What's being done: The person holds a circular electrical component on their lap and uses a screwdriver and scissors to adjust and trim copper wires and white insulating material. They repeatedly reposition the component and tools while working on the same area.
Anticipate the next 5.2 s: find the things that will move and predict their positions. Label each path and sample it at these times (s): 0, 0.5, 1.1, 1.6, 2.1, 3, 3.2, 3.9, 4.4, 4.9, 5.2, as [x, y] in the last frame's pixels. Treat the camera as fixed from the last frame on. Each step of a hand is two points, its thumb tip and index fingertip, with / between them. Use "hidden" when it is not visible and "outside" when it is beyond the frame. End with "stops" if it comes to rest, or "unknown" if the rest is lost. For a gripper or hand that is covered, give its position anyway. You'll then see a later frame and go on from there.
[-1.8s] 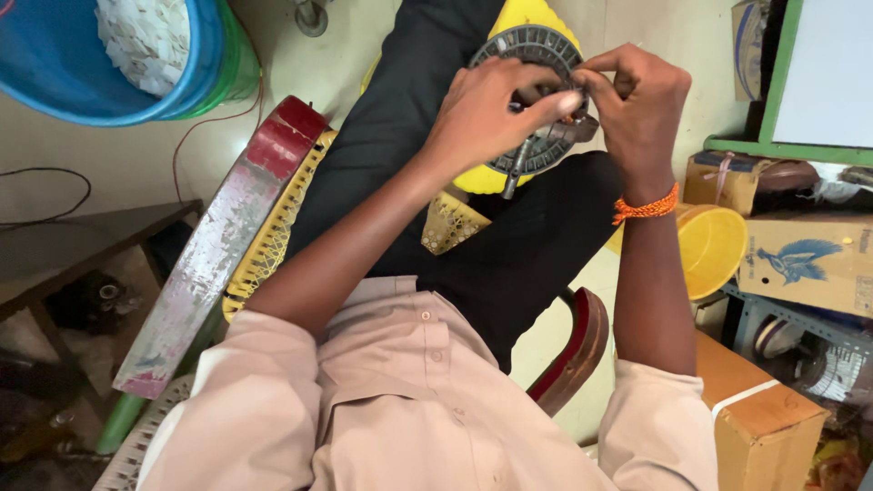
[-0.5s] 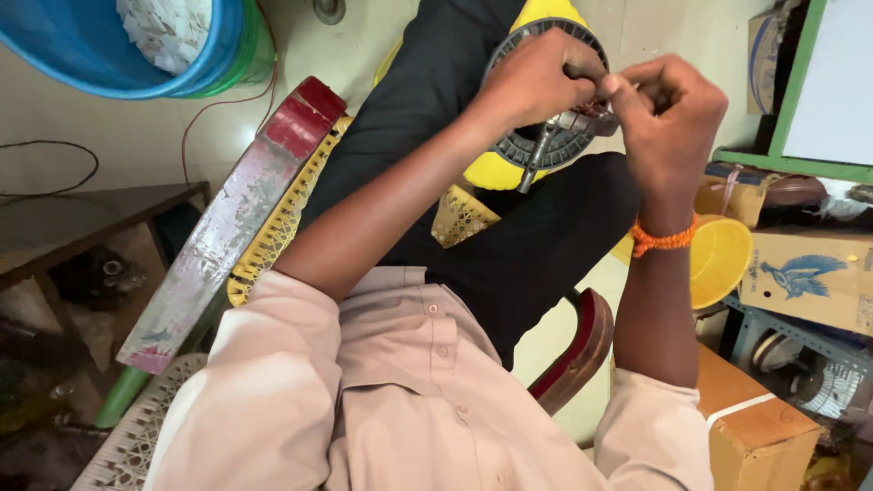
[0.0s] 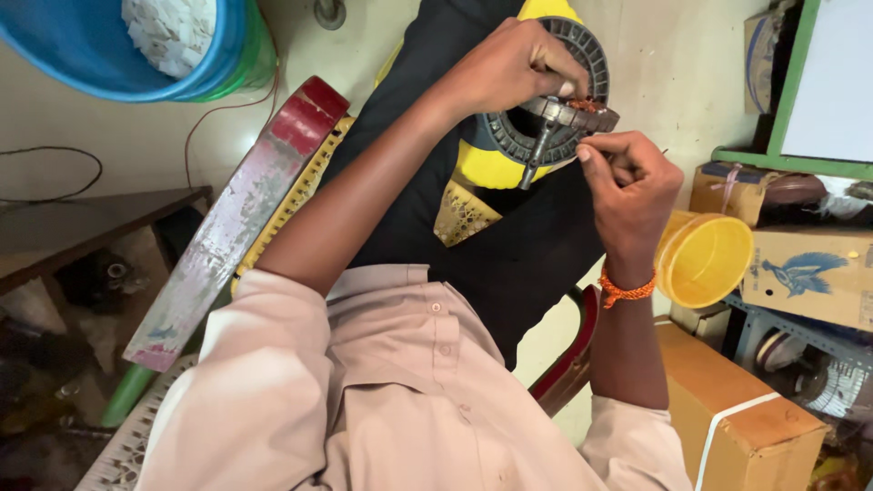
copper-wound fan stator with shaft: [566, 113] [564, 106] [542, 80] [508, 125] [520, 135] [512, 120] [515, 110] [512, 87] [504, 115] [501, 118] [516, 118]
left hand: [565, 91]/[586, 82] [569, 78]/[573, 69] [533, 103]/[558, 34] [493, 139]/[523, 89] [495, 162]/[504, 76] [505, 136]/[506, 19] [513, 102]/outside [503, 108]/outside [472, 117]/[525, 43] [479, 124]/[518, 36] [501, 137]/[541, 55]
right hand: [583, 146]/[591, 144] [543, 180]/[549, 181] [556, 183]/[554, 183] [546, 199]/[539, 187] [539, 223]/[563, 196] [584, 189]/[584, 184] [590, 181]/[587, 175] [591, 178]/[592, 165] [588, 179]/[590, 166] [588, 172]/[586, 158] [590, 164]/[587, 153]

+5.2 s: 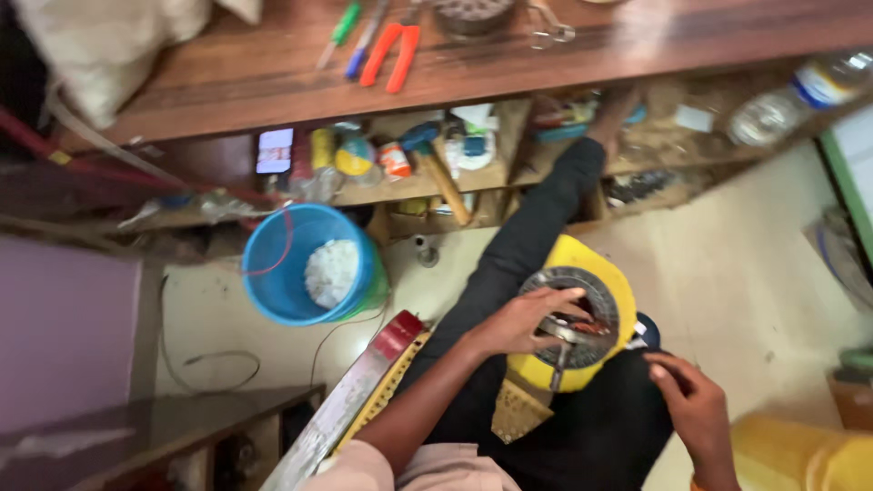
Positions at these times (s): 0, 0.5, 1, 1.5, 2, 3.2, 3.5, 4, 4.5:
copper-wound fan stator with shaft: [570, 331] [570, 317] [570, 317] [570, 317] [570, 317] [587, 326] [587, 326] [586, 326] [572, 325]
green-handled screwdriver: [340, 33] [340, 33] [344, 28] [475, 158] [634, 424] [628, 372] [621, 374] [646, 387] [645, 383]
left hand: [561, 346]/[579, 288] [418, 225]/[417, 211] [335, 33]/[326, 27] [416, 182]/[432, 201] [564, 400]/[579, 395] [580, 348]/[598, 316] [588, 346]/[603, 316] [580, 343]/[592, 314] [568, 347]/[588, 314]
right hand: [657, 369]/[653, 358] [648, 357]/[643, 345] [646, 333]/[642, 319] [641, 349]/[641, 331] [626, 431]/[638, 411] [613, 364]/[623, 359] [598, 363]/[609, 353] [625, 377]/[633, 365] [629, 375]/[635, 363]

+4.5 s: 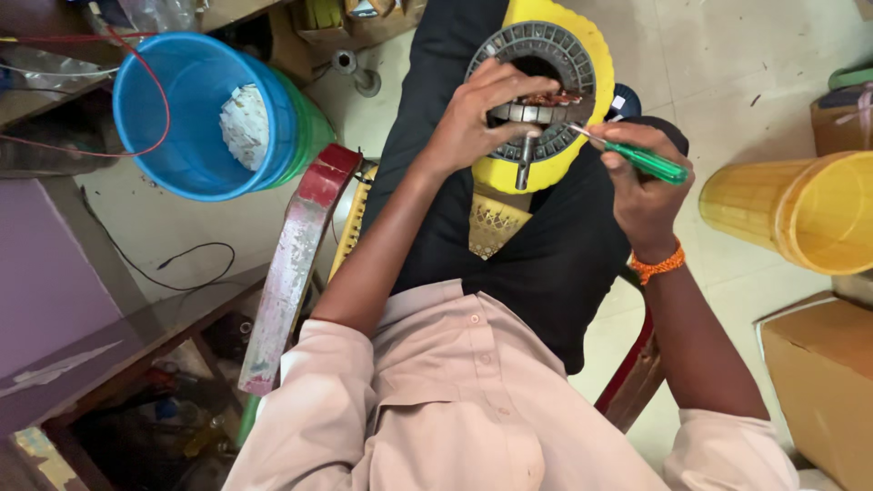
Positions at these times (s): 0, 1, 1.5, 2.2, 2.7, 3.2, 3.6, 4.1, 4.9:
green-handled screwdriver: [623, 151] [731, 50] outside outside outside outside outside outside outside
left hand: [533, 137]/[552, 86] [502, 129]/[502, 45] [248, 61]/[239, 47] [299, 127]/[283, 86] [292, 125]/[290, 96] [271, 76]/[276, 78] [262, 61]/[255, 57] [266, 134]/[246, 116] [243, 133]/[232, 130]
right hand: [604, 147]/[611, 131] [678, 48]/[680, 29] unknown

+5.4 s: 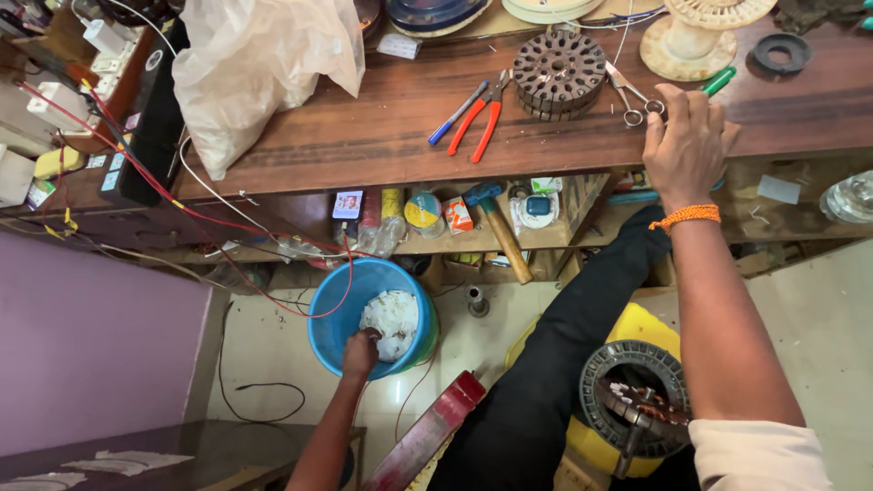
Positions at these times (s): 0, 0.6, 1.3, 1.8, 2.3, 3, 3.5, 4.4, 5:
metal scissors: [626, 89] [635, 108] [641, 124] [677, 240] outside outside outside outside outside
small white insulation piece: hidden [372, 341] [361, 341] [406, 330] [523, 364] [672, 462] [673, 457] [650, 436] outside
left hand: [383, 323]/[389, 317] [386, 334]/[380, 321] [361, 320]/[368, 307] [409, 319]/[417, 318] [524, 366]/[520, 346] [669, 451]/[669, 452] [670, 446]/[667, 452] [648, 425]/[650, 431] outside/[667, 480]
right hand: [651, 111]/[658, 84] [640, 131]/[658, 138] [635, 148]/[647, 141] [657, 298]/[648, 260] outside outside outside outside outside

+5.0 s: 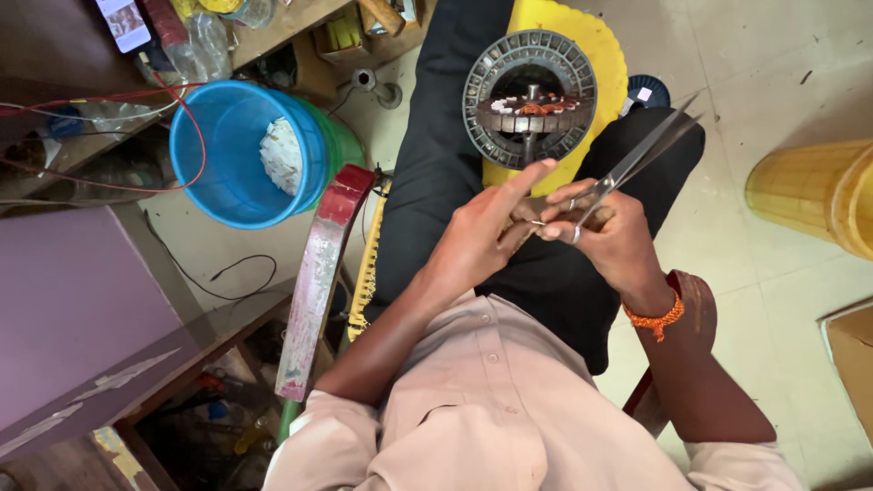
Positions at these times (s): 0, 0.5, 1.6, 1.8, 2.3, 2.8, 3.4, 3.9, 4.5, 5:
metal scissors: [614, 179] [598, 198] [575, 177] [559, 188] [566, 188] [547, 198] [548, 193] [552, 194] [560, 181] [547, 196]
small white insulation piece: [537, 224] [538, 225] [506, 170] [515, 165] [522, 158] [521, 150] [519, 146] [515, 143] stops
left hand: [538, 227]/[546, 160] [533, 226]/[535, 217] [516, 170]/[520, 171] [518, 167]/[520, 161] [516, 162]/[520, 142] [510, 141]/[515, 138] [512, 135]/[516, 136] [507, 128]/[515, 132] [509, 142]/[514, 119] [506, 137]/[510, 140]
right hand: [550, 228]/[553, 201] [541, 230]/[548, 208] [547, 205]/[547, 161] [556, 241]/[550, 183] [561, 268]/[541, 224] [554, 285]/[527, 240] [554, 276]/[534, 239] [558, 264]/[541, 234] [550, 264]/[537, 218] [551, 275]/[533, 241]

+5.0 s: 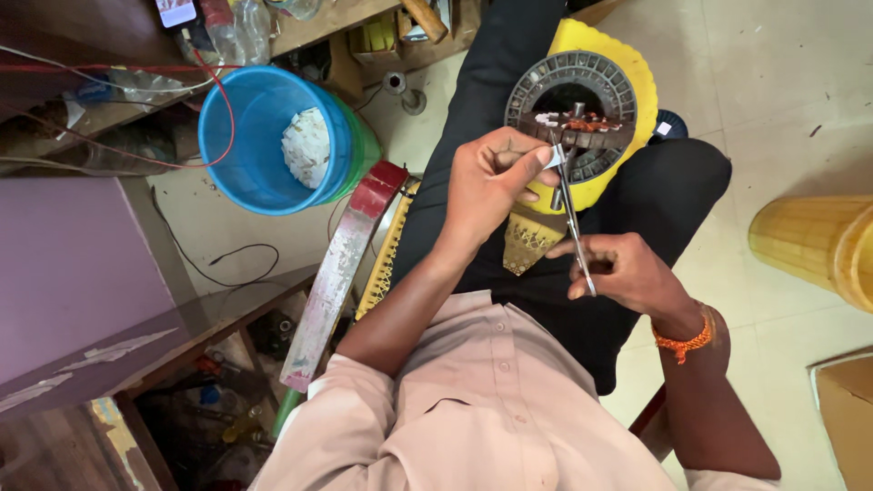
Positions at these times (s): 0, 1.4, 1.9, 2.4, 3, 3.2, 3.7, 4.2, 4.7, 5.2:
metal scissors: [570, 214] outside outside outside outside outside hidden hidden hidden hidden
small white insulation piece: [554, 155] [493, 132] [457, 110] [481, 121] [544, 174] [572, 199] [579, 210] [569, 205] [574, 203] [578, 208]
left hand: [545, 151]/[548, 155] [478, 131]/[485, 129] [449, 109]/[455, 107] [473, 123]/[479, 118] [526, 174]/[526, 174] [557, 204]/[559, 202] [569, 209]/[569, 213] [556, 209]/[558, 200] [572, 203]/[572, 191] [573, 211]/[573, 203]
right hand: [569, 292]/[553, 257] outside outside outside [555, 189]/[548, 160] [578, 206]/[582, 187] [586, 215]/[588, 212] [576, 208]/[571, 196] [581, 204]/[582, 200] [587, 207]/[592, 195]

